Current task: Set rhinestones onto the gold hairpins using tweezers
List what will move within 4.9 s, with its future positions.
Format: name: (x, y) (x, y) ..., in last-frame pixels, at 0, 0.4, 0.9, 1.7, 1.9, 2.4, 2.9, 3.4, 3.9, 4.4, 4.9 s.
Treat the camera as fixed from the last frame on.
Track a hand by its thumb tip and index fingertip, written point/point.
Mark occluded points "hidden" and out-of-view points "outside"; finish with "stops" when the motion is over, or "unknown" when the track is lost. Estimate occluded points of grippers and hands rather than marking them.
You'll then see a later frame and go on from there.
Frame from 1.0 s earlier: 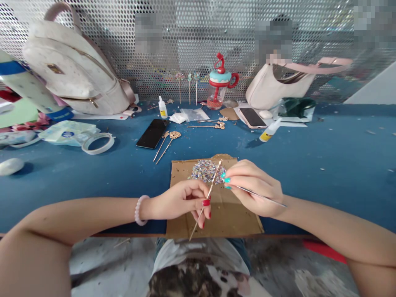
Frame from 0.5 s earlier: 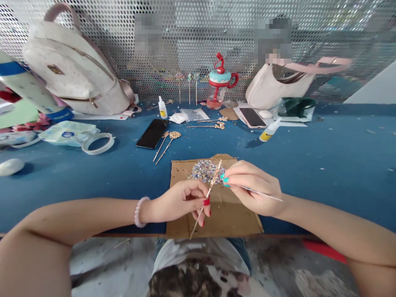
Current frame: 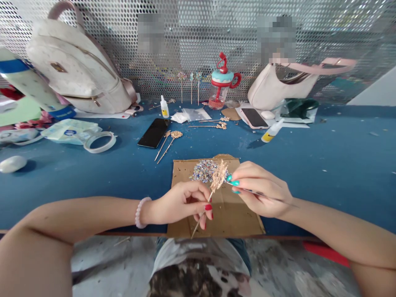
gold hairpin with ornate head: (209, 199) (205, 187) (202, 177) (202, 177) (202, 177) (199, 172) stops
metal tweezers: (254, 192) (257, 194) (242, 206) (235, 205) (234, 205) (232, 211) (233, 204) (233, 206) stops
left hand: (212, 206)/(207, 204) (208, 187)/(205, 188) (204, 177)/(203, 180) (204, 175)/(201, 179) (204, 174)/(202, 178) (201, 168)/(200, 170) stops
right hand: (234, 187)/(235, 188) (230, 188)/(230, 188) (220, 206)/(217, 204) (215, 207)/(212, 207) (215, 207)/(212, 206) (216, 213)/(213, 214) (217, 206)/(213, 205) (215, 209)/(212, 207) stops

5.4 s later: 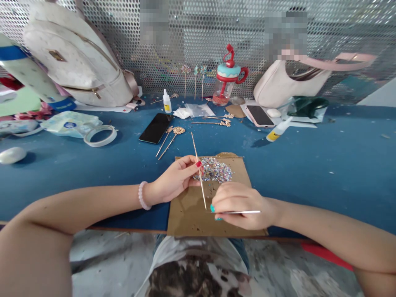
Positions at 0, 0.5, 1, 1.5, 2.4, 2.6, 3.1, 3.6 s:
gold hairpin with ornate head: (199, 170) (199, 170) (199, 170) (202, 175) (200, 189) (193, 195) (187, 197) (199, 185)
metal tweezers: (235, 212) (234, 210) (229, 216) (230, 215) (247, 163) (246, 163) (241, 169) (250, 185)
left hand: (203, 163)/(200, 166) (204, 164)/(200, 167) (205, 166)/(199, 169) (210, 178)/(202, 179) (208, 187)/(218, 184) (206, 195)/(218, 190) (210, 188)/(218, 197) (211, 179)/(214, 183)
right hand: (218, 216)/(215, 216) (216, 215)/(213, 212) (215, 223)/(211, 219) (216, 223)/(213, 222) (232, 170)/(231, 169) (231, 169)/(231, 169) (228, 178)/(226, 177) (233, 177)/(222, 177)

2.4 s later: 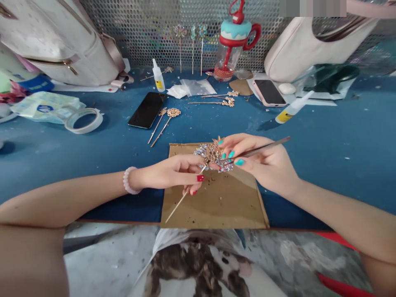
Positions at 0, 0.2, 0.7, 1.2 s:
gold hairpin with ornate head: (196, 180) (187, 188) (181, 189) (194, 176)
metal tweezers: (254, 151) (252, 151) (246, 158) (256, 178)
left hand: (204, 179)/(216, 174) (202, 187)/(217, 182) (208, 179)/(216, 187) (209, 169)/(212, 173)
right hand: (234, 160)/(233, 158) (233, 158)/(233, 159) (229, 170)/(227, 167) (235, 167)/(222, 167)

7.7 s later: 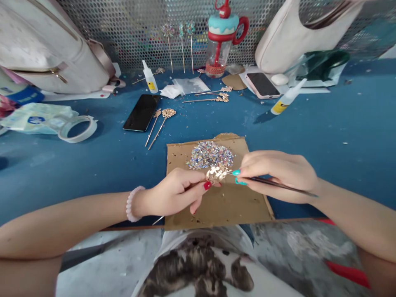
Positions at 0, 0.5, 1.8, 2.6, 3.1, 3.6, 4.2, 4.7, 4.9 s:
metal tweezers: (271, 183) (269, 185) (262, 184) (262, 183) (259, 186) (258, 189) (260, 200) (263, 199) (264, 199)
left hand: (208, 184)/(220, 189) (209, 186)/(219, 194) (210, 183)/(199, 203) (210, 181)/(221, 192) (210, 182)/(222, 195) (210, 183)/(216, 199) (210, 186)/(202, 208) stops
right hand: (243, 179)/(242, 181) (242, 183)/(239, 185) (237, 182)/(234, 183) (236, 179)/(230, 181) (240, 183)/(234, 183) (239, 183)/(233, 184) (242, 190)/(233, 191) (240, 191)/(236, 193) (240, 193)/(237, 194)

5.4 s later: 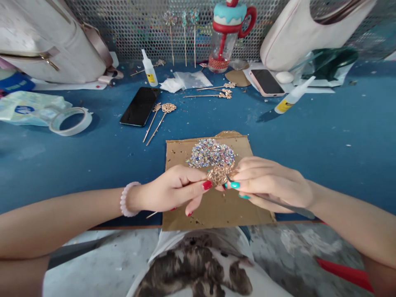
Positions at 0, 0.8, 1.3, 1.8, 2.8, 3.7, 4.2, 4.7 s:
metal tweezers: (270, 200) (265, 192) (262, 190) (259, 193) (267, 191) (265, 188) (263, 190) (265, 193)
left hand: (212, 183)/(220, 199) (209, 180)/(220, 187) (207, 180)/(193, 199) (207, 180)/(197, 200) (209, 183)/(194, 202) (207, 181)/(194, 203) (208, 182)/(195, 205) (209, 182)/(197, 202)
right hand: (242, 191)/(239, 193) (239, 178)/(235, 181) (238, 176)/(236, 180) (237, 175)/(233, 184) (240, 179)/(235, 181) (240, 178)/(234, 180) (237, 180)/(239, 186) (238, 184)/(235, 186)

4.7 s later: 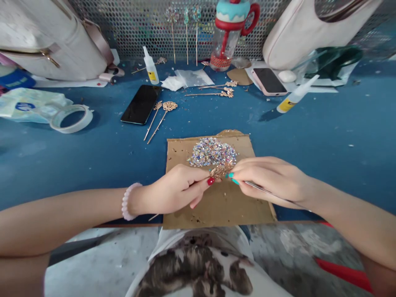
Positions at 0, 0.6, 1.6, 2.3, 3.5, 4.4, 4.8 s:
gold hairpin with ornate head: (192, 189) (188, 191) (188, 192) (188, 193) (183, 190) (181, 190) (185, 188)
metal tweezers: (267, 192) (266, 190) (261, 192) (258, 195) (268, 178) (266, 179) (271, 181)
left hand: (210, 181)/(198, 200) (206, 183)/(194, 199) (207, 184)/(195, 200) (211, 183)/(196, 203) (209, 179)/(190, 200) (209, 180)/(210, 197) (208, 179)/(210, 197)
right hand: (240, 183)/(237, 185) (241, 183)/(235, 182) (240, 178)/(236, 185) (240, 176)/(234, 185) (241, 180)/(233, 176) stops

